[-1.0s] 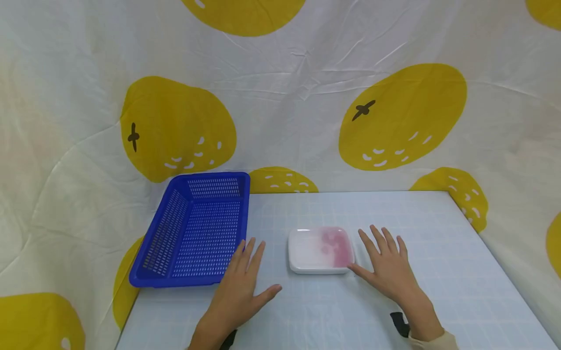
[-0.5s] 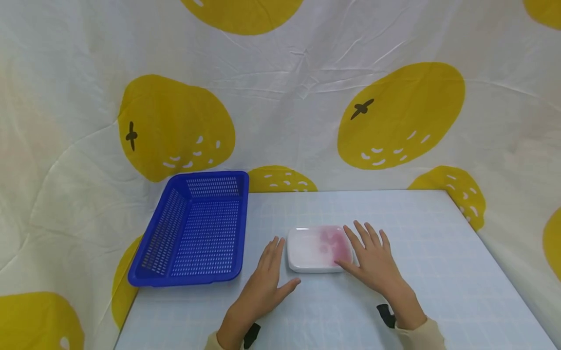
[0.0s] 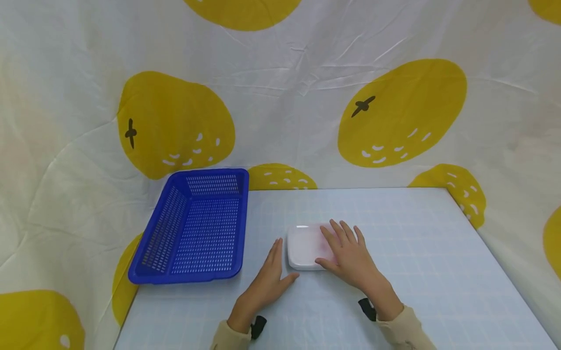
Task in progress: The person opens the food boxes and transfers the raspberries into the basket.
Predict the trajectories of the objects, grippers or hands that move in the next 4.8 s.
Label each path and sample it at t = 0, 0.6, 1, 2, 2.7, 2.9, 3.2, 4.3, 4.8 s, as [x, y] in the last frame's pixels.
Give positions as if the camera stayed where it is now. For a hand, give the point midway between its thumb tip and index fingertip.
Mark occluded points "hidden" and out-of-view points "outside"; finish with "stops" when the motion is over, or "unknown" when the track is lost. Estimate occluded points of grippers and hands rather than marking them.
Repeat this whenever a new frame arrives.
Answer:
translucent plastic lid: [316, 244] [319, 243] [320, 243] [320, 242] [320, 242] [320, 242] [321, 242] [329, 234] [344, 226]
right hand: [320, 247] [296, 254] [294, 256] [293, 255] [293, 252] [294, 249] [295, 248] [317, 235] [341, 225]

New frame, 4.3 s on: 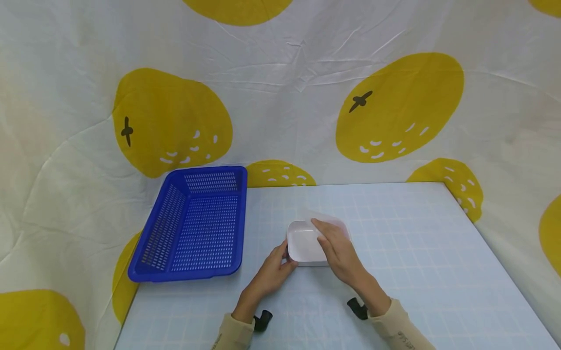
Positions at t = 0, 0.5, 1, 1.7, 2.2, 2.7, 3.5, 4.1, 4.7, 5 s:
translucent plastic lid: [327, 229] [342, 222] [367, 221] [385, 225] [386, 230] [382, 231] stops
left hand: [293, 250] [292, 251] [291, 251] [288, 251] [286, 249] [285, 249] [285, 248] [290, 244] [305, 238] [319, 236]
right hand: [316, 231] [339, 221] [382, 204] [412, 206] [412, 208] [411, 211] [403, 206] [369, 218] [349, 233] [347, 235]

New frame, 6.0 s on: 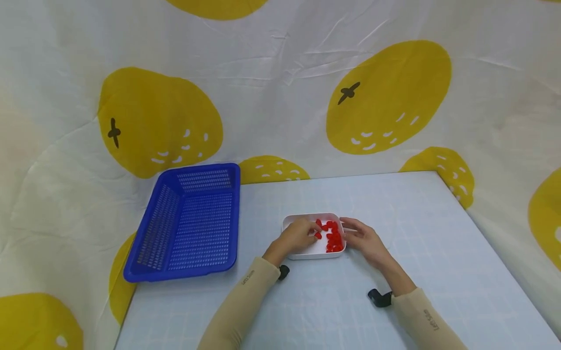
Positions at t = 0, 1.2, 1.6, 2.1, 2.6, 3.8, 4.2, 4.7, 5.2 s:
red raspberry: [318, 235] [319, 226] [310, 220] [257, 210] [209, 182] [210, 208] stops
left hand: [320, 238] [321, 228] [310, 222] [256, 213] [206, 184] [200, 183] [225, 179] [285, 195] [321, 225]

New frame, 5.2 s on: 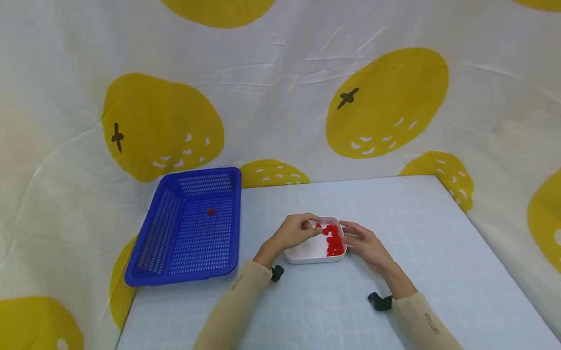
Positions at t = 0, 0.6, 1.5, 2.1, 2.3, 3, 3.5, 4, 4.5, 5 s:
red raspberry: hidden hidden [333, 242] [328, 232] [325, 229] [306, 215] [266, 207] [227, 195] [206, 189] [200, 195]
left hand: [322, 228] [335, 239] [337, 243] [331, 236] [328, 233] [305, 217] [264, 210] [223, 197] [201, 191] [196, 196]

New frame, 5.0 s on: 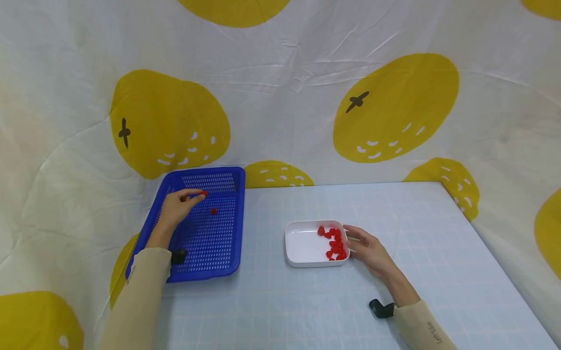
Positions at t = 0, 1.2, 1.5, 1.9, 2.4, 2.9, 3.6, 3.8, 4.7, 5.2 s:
red raspberry: [204, 193] [187, 217] [182, 224] stops
red raspberry: [329, 255] [329, 255] [329, 255] [329, 255] [329, 255] [329, 255] [329, 251] [329, 252] [328, 251] [333, 233]
left hand: [200, 195] [233, 191] [253, 194] [283, 200] [317, 215] [329, 237] [330, 255] [331, 255] [329, 254] [333, 235]

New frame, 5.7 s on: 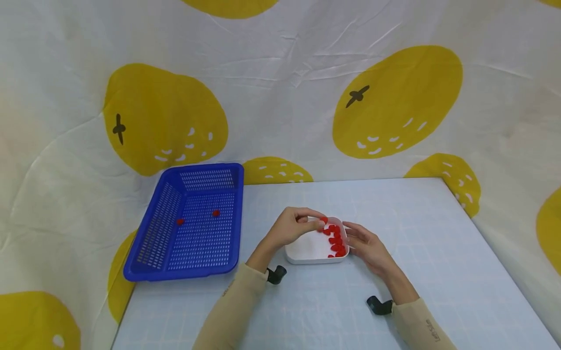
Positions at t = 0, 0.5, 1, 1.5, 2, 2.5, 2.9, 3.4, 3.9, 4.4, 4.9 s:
red raspberry: [324, 220] [299, 208] [276, 206] [236, 199] [202, 190] [196, 192] [173, 267] stops
left hand: [324, 221] [301, 210] [278, 207] [238, 201] [202, 190] [196, 192] [200, 193] [232, 190] [276, 198] [314, 216] [330, 230]

